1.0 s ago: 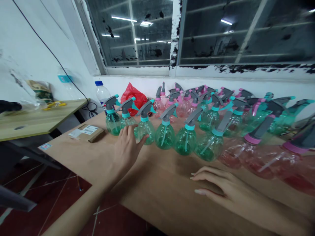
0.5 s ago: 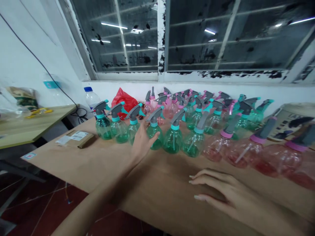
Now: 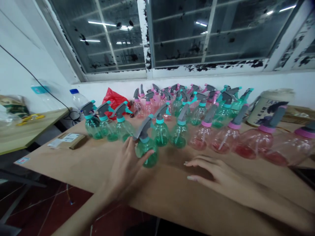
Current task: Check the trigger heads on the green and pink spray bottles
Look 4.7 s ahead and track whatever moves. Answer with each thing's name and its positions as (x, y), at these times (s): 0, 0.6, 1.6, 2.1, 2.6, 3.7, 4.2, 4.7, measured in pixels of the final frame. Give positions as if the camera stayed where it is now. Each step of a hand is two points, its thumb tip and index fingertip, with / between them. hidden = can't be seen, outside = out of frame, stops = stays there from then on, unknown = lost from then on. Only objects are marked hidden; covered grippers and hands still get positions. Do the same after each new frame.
green spray bottle with grey trigger head: (146, 148) (208, 162) (212, 156) (209, 157) hidden (206, 154) stops
left hand: (151, 150)/(142, 140) (224, 164)/(210, 145) (224, 148)/(234, 145) (215, 148)/(222, 145) unknown
right hand: (192, 179)/(186, 167) (214, 181)/(211, 150) (223, 183)/(216, 157) (221, 176)/(216, 160) (223, 178)/(215, 162) (223, 179)/(214, 163) stops

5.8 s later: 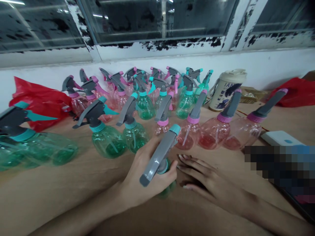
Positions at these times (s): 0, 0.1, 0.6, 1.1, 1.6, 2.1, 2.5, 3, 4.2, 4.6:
green spray bottle with grey trigger head: (163, 171) (163, 171) (161, 172) (160, 173) (162, 172) (162, 172) (162, 171) (162, 172) (162, 174) (146, 193)
right hand: (188, 188)/(177, 167) (188, 188)/(178, 167) (188, 187)/(179, 167) (188, 187)/(179, 168) (188, 187)/(178, 167) (189, 187)/(179, 168) (188, 187)/(178, 167) (188, 187)/(179, 163) (188, 187)/(180, 162) (185, 181)/(178, 165)

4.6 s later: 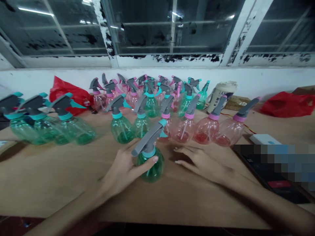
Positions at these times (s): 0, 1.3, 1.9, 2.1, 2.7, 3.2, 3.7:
green spray bottle with grey trigger head: (150, 159) (97, 129) (97, 126) stops
green spray bottle with grey trigger head: (121, 125) (119, 129) (119, 133) (117, 145) (143, 172) (155, 158) (158, 153)
left hand: (155, 157)/(156, 145) (96, 126)/(92, 123) (81, 146)/(82, 136) (94, 156)/(94, 139) (155, 155)/(156, 141) (163, 143)/(169, 134) (165, 139)/(169, 133)
right hand: (180, 162)/(175, 152) (114, 131)/(125, 114) (110, 136)/(126, 127) (108, 151)/(124, 140) (134, 190)/(148, 158) (172, 165)/(168, 155) (173, 164)/(168, 155)

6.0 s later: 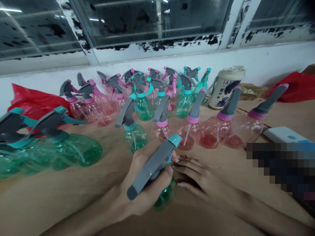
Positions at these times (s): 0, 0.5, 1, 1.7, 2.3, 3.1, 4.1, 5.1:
left hand: (168, 166)/(171, 165) (167, 166)/(172, 166) (166, 167)/(172, 164) (167, 172)/(178, 162) (166, 169)/(173, 163) (165, 170)/(171, 168) (164, 166)/(167, 169) (178, 184)/(184, 152)

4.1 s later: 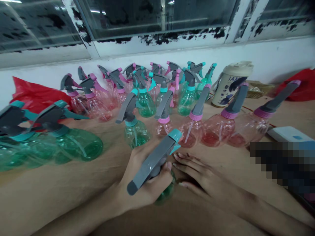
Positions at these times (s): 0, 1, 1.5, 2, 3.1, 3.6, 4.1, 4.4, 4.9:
green spray bottle with grey trigger head: (159, 176) (160, 178) (158, 179) (161, 177) (160, 177) (161, 180) (155, 178) (122, 181) (105, 152)
left hand: (165, 163)/(167, 165) (178, 181)/(186, 149) (174, 171)/(176, 162) (177, 169)/(182, 149) (174, 160)/(178, 158) (181, 173)/(185, 150) (166, 185)/(163, 154) (128, 191)/(125, 164) (111, 155)/(101, 148)
right hand: (183, 185)/(173, 165) (184, 185)/(174, 166) (183, 185)/(173, 165) (184, 184)/(175, 166) (183, 186)/(174, 166) (184, 185)/(173, 166) (183, 185)/(173, 164) (178, 180)/(172, 167) (134, 146)/(143, 122)

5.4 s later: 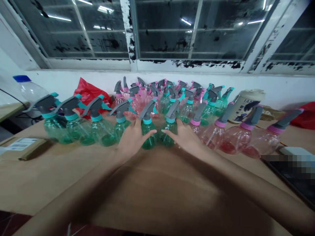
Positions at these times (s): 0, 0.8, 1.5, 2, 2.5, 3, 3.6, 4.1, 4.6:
green spray bottle with grey trigger head: (169, 128) (178, 156) (196, 172) (198, 158) (200, 156) (199, 155) (198, 156) (198, 156) (196, 158)
left hand: (155, 131)/(144, 125) (157, 152)/(150, 133) (208, 156)/(210, 142) (207, 144)/(213, 138) (206, 146)/(212, 145) (208, 145)/(209, 147) (207, 148)/(208, 146) (206, 148)/(211, 145) (200, 150)/(206, 146)
right hand: (165, 129)/(173, 119) (174, 162)/(184, 152) (206, 185)/(197, 159) (207, 172)/(199, 156) (207, 171)/(200, 157) (209, 170)/(201, 156) stops

